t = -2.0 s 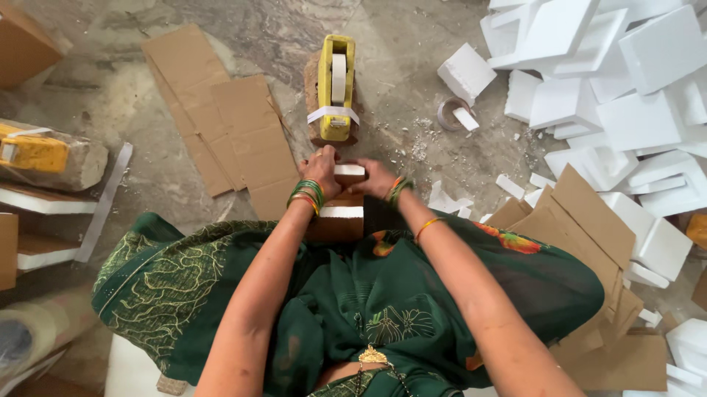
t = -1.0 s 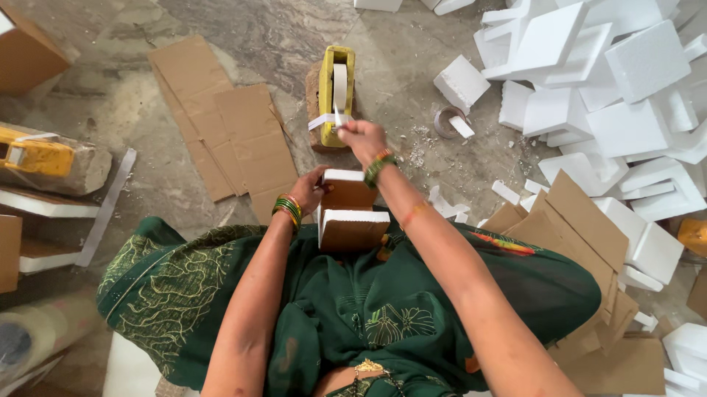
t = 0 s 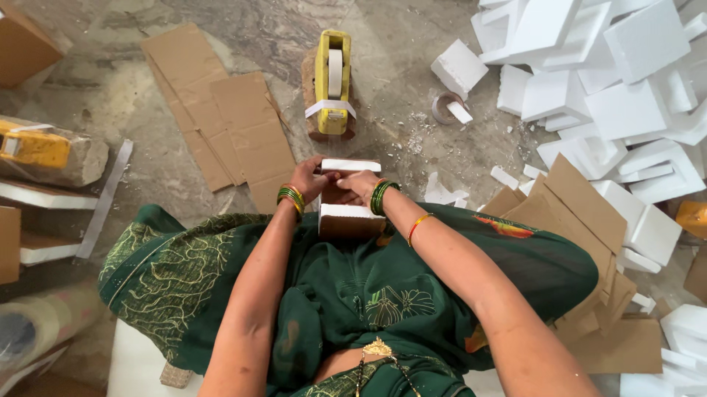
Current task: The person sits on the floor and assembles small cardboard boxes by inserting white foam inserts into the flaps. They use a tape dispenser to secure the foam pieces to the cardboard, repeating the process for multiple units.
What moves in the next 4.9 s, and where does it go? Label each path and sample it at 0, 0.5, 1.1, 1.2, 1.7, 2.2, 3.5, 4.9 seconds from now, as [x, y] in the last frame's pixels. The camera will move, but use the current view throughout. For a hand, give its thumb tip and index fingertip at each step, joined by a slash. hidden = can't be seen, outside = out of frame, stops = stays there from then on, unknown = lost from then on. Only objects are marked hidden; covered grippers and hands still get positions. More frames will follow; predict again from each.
cardboard-covered U-shaped foam insert: [350, 203] [354, 199] [359, 202] [361, 200] [371, 212] [333, 188] [339, 169] [338, 200]
left hand: [333, 176]/[333, 163] [332, 179]/[330, 157] [344, 180]/[328, 166] [347, 178]/[329, 163] [358, 206]/[356, 193] [319, 197]/[312, 190] [326, 184]/[325, 186] [317, 221]/[299, 203]
right hand: [340, 184]/[338, 184] [336, 127]/[341, 131] [341, 168]/[346, 167] [345, 166]/[350, 166] [359, 178]/[369, 175] [336, 101]/[345, 111] [345, 205]/[346, 198] [327, 151]/[327, 155]

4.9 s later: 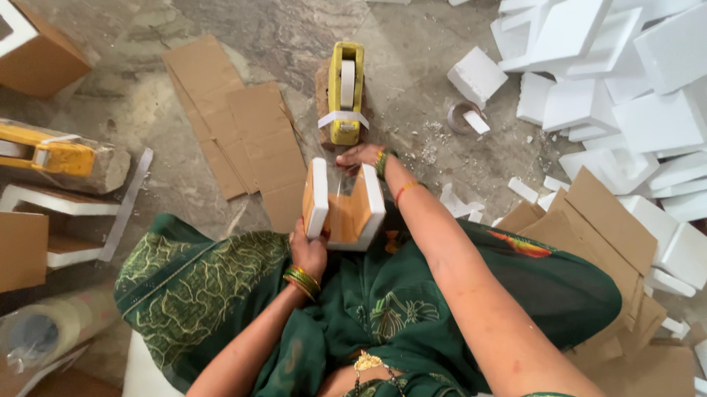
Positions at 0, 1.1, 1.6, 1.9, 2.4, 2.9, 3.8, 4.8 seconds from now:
cardboard-covered U-shaped foam insert: [345, 210] [360, 234] [357, 244] hidden hidden hidden hidden hidden
long creased cardboard strip: [268, 152] [268, 152] [268, 152] [268, 152] [268, 152] [244, 127] [347, 204] [349, 199]
stack of flat cardboard strips: [208, 107] [208, 107] [208, 107] [208, 107] [208, 107] [206, 84] [216, 122] [216, 122]
white U-shaped foam insert: [647, 121] [647, 121] [647, 121] [647, 121] [647, 121] [647, 121] [648, 33] [497, 100]
left hand: [323, 230]/[306, 212] [358, 277]/[372, 283] [341, 268]/[359, 262] [211, 216]/[218, 197] [280, 196]/[257, 192] [247, 151]/[242, 147] [315, 201]/[298, 201] [296, 216]/[273, 200]
right hand: [336, 160]/[337, 163] [373, 227]/[345, 184] [356, 162]/[357, 171] [403, 169]/[399, 174] [427, 190]/[429, 181] [620, 155]/[679, 129] [619, 83]/[651, 58] [479, 118]/[498, 93]

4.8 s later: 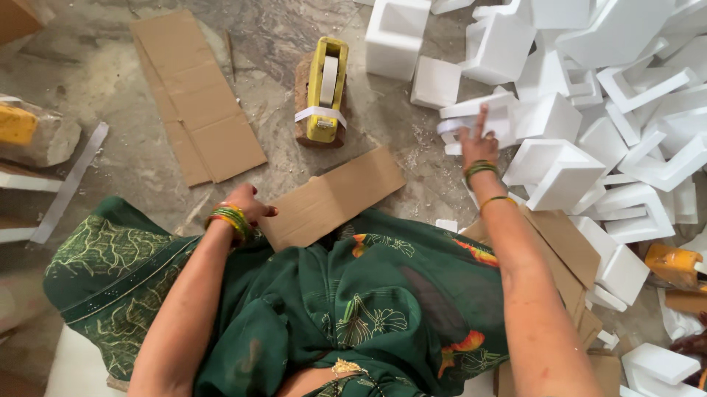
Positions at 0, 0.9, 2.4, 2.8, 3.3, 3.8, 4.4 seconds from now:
long creased cardboard strip: [329, 198] [294, 220] [349, 162] [327, 172] [321, 209] stops
white U-shaped foam insert: [481, 119] [334, 190] [327, 213] [321, 212] [311, 171] stops
short orange-brown cardboard strip: hidden hidden hidden hidden [522, 254] [522, 254] [514, 241]
left hand: [274, 211]/[251, 192] [268, 206]/[267, 209] [318, 241]/[315, 235] [319, 236]/[317, 232] [310, 198]/[311, 195] [309, 196]/[313, 194] [314, 221]/[311, 184]
right hand: [463, 134]/[482, 113] [332, 218]/[337, 199] [378, 144]/[399, 133] [354, 173]/[352, 167] [329, 159]/[337, 143] [415, 189]/[415, 172] [509, 219]/[506, 198]

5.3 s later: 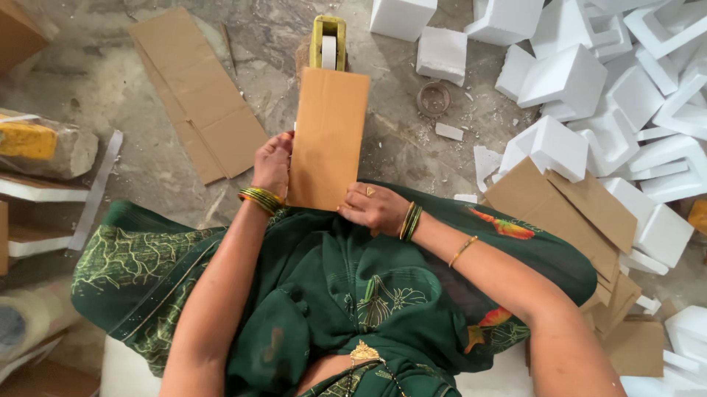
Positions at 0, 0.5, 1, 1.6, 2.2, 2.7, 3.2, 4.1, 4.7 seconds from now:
white U-shaped foam insert: hidden hidden hidden [321, 174] [327, 156] stops
short orange-brown cardboard strip: [329, 140] [319, 132] [320, 141] [322, 143] [326, 155] [325, 152] stops
left hand: [290, 138]/[297, 135] [303, 140]/[301, 138] [303, 141]/[302, 135] [303, 153]/[295, 155] [314, 149]/[293, 150] [308, 149]/[289, 139] [308, 156]/[292, 144] [311, 167]/[291, 147] [311, 167]/[293, 151]
right hand: [354, 216]/[340, 207] [341, 136]/[344, 140] [341, 142]/[345, 144] [335, 154]/[348, 157] [339, 145]/[345, 143] [341, 148]/[350, 151] [321, 172]/[328, 167] [336, 191]/[336, 166] [332, 186]/[332, 176]

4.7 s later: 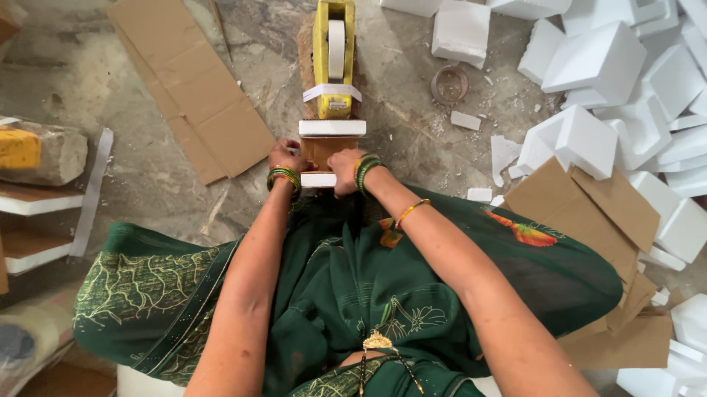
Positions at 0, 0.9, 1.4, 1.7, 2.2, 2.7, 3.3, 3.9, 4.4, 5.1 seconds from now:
white U-shaped foam insert: [331, 153] [332, 160] [329, 157] [327, 160] [328, 161] [326, 159] [331, 162] [331, 169] [330, 164] [336, 168]
short orange-brown cardboard strip: [327, 152] [330, 161] [329, 159] [327, 163] [329, 164] [327, 161] [331, 164] [332, 171] [327, 168] [338, 171]
left hand: [315, 165]/[296, 148] [319, 140]/[323, 123] [319, 145]/[317, 120] [325, 144]/[326, 123] [326, 148]/[327, 126] [327, 145]/[327, 127] [321, 147]/[331, 127] [323, 150]/[333, 133] [327, 149]/[329, 128] [336, 154]/[324, 132]
right hand: [339, 191]/[339, 179] [340, 154]/[348, 140] [344, 142]/[347, 123] [348, 145]/[346, 126] [348, 158]/[355, 121] [346, 163]/[351, 121] [348, 125]/[348, 121] [360, 165]/[363, 155] [341, 165]/[344, 155] [348, 162]/[370, 148]

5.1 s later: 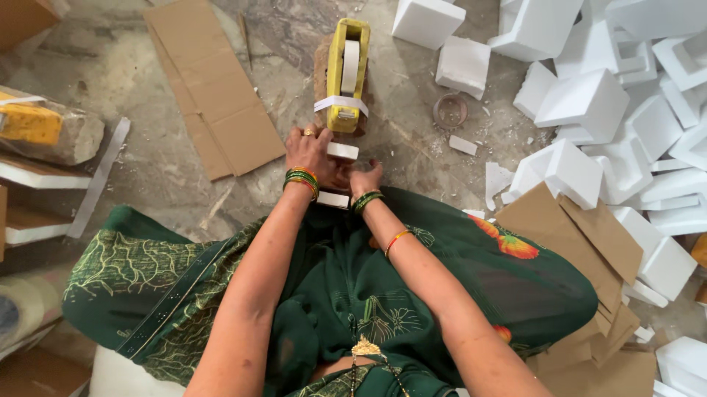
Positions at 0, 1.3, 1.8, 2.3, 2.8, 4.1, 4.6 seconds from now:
long creased cardboard strip: hidden hidden hidden hidden [353, 216] [356, 217] [359, 146]
white U-shaped foam insert: [337, 174] [348, 171] [343, 175] [345, 177] [355, 179] [354, 183] [359, 180]
short orange-brown cardboard strip: [338, 178] [348, 174] [342, 174] [342, 175] [341, 183] [351, 183] [352, 204]
left hand: [337, 160]/[328, 137] [338, 151]/[330, 132] [325, 159]/[328, 138] [325, 157]/[330, 138] [342, 166]/[338, 141] [338, 170]/[333, 156] [321, 156]/[324, 141]
right hand: [348, 170]/[371, 159] [353, 159]/[355, 138] [381, 139]/[373, 126] [341, 138]/[339, 135] [345, 177]/[345, 173] [377, 170]/[397, 157] [379, 187]/[403, 181]

